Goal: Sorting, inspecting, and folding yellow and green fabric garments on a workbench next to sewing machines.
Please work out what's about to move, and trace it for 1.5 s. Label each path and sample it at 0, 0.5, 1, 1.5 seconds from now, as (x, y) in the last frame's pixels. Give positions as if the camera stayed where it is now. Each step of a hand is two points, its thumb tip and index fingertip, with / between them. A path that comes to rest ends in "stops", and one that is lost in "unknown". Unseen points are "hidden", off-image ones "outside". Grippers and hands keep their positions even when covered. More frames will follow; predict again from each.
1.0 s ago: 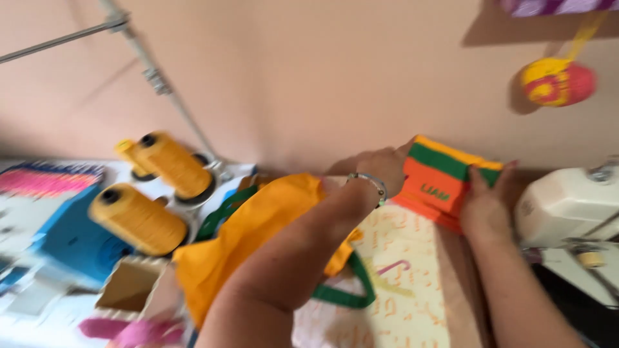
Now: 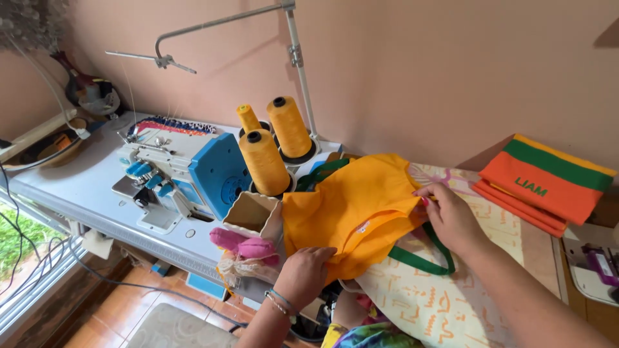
yellow sleeveless shirt: (353, 215) (372, 232) (424, 218) (512, 264)
left hand: (323, 264)/(336, 249) (425, 170)/(410, 162) (337, 4)/(312, 69) (297, 210)/(318, 208)
right hand: (430, 201)/(420, 196) (438, 194)/(466, 143) outside/(599, 204) outside

